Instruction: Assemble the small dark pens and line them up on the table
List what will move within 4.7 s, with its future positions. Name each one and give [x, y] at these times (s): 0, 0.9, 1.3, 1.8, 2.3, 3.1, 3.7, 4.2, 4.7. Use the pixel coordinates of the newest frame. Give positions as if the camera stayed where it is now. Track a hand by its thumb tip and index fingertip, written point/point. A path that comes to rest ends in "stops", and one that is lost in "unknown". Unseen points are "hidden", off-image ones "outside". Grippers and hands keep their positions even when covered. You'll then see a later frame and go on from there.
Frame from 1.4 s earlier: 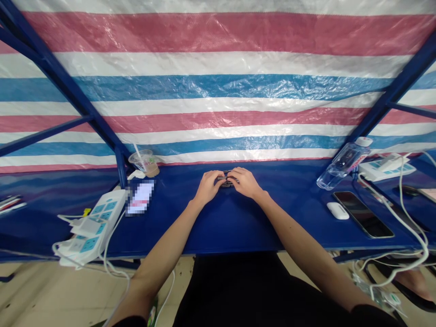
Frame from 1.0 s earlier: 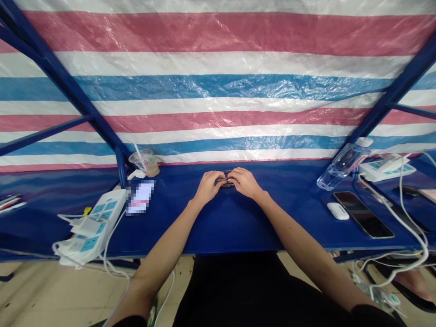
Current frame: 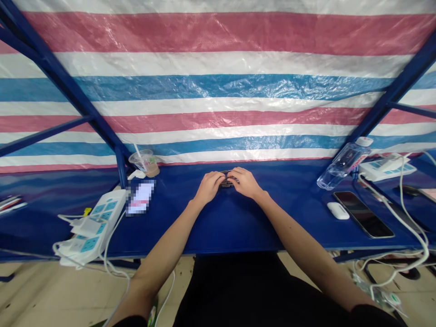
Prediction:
right hand: [229, 178]/[226, 179] [236, 172]/[232, 173] [238, 170]/[233, 172] [229, 179]/[226, 181] [231, 177]/[229, 178] stops

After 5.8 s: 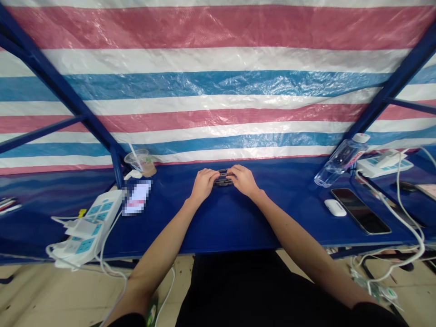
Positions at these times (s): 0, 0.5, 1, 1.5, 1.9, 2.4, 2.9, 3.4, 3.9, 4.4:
left hand: [219, 173]/[220, 176] [216, 170]/[217, 170] [215, 171]/[217, 171] [216, 172]/[218, 172] [216, 172]/[216, 170] [225, 184]/[223, 183] [224, 187]/[223, 185] [224, 186]/[223, 184] [222, 181]/[222, 182] [225, 180]/[223, 178]
right hand: [228, 175]/[226, 176] [227, 169]/[231, 166] [241, 156]/[236, 165] [243, 156]/[237, 166] [231, 174]/[230, 173] [234, 171]/[231, 171] [234, 169]/[231, 170] [226, 183]/[227, 185] [227, 185]/[227, 184] [229, 178]/[225, 182]

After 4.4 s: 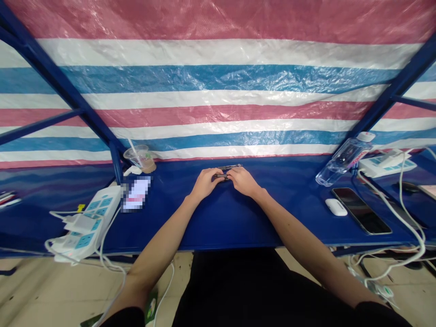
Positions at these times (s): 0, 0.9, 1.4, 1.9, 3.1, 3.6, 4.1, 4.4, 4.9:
left hand: [225, 177]/[223, 175] [224, 176]/[223, 179] [221, 174]/[221, 178] [220, 173]/[216, 183] [223, 175]/[223, 174] stops

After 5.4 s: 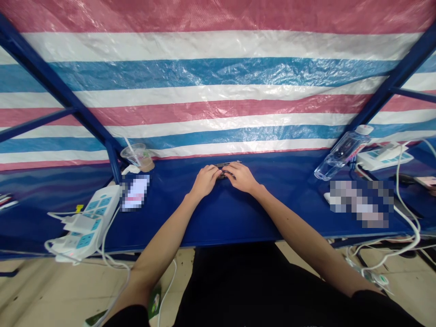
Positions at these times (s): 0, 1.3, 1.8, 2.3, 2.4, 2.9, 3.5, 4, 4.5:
left hand: [220, 170]/[220, 177] [221, 172]/[222, 173] [221, 170]/[221, 166] [221, 171]/[221, 168] [220, 170]/[221, 168] [219, 169]/[219, 172] [217, 169]/[219, 174] [212, 165]/[215, 170] [215, 166]/[216, 171]
right hand: [226, 173]/[221, 172] [226, 172]/[224, 174] [228, 171]/[227, 172] [228, 169]/[227, 172] [229, 169]/[228, 171] [227, 171]/[226, 172] [225, 172]/[226, 174] [241, 149]/[229, 161] [242, 150]/[235, 162]

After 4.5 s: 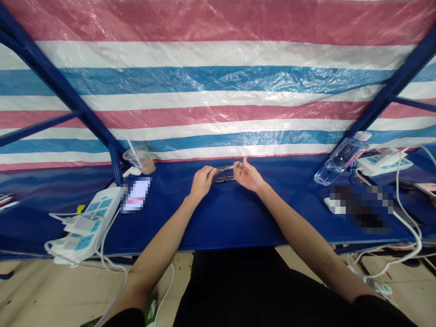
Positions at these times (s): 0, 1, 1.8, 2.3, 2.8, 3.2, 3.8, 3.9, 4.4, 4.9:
left hand: [216, 169]/[217, 175] [220, 183]/[218, 183] [220, 183]/[219, 181] [221, 181]/[221, 179] [221, 178]/[222, 177] [221, 178]/[222, 180] [220, 178]/[220, 184] [220, 178]/[219, 185] [223, 178]/[221, 179] [222, 177]/[221, 176]
right hand: [243, 154]/[236, 165] [234, 168]/[233, 168] [226, 181]/[226, 182] [227, 180]/[227, 182] [226, 179]/[224, 179] [226, 177]/[225, 180] [226, 178]/[225, 182] [225, 178]/[225, 182] [226, 177]/[224, 178] [226, 177]/[224, 178]

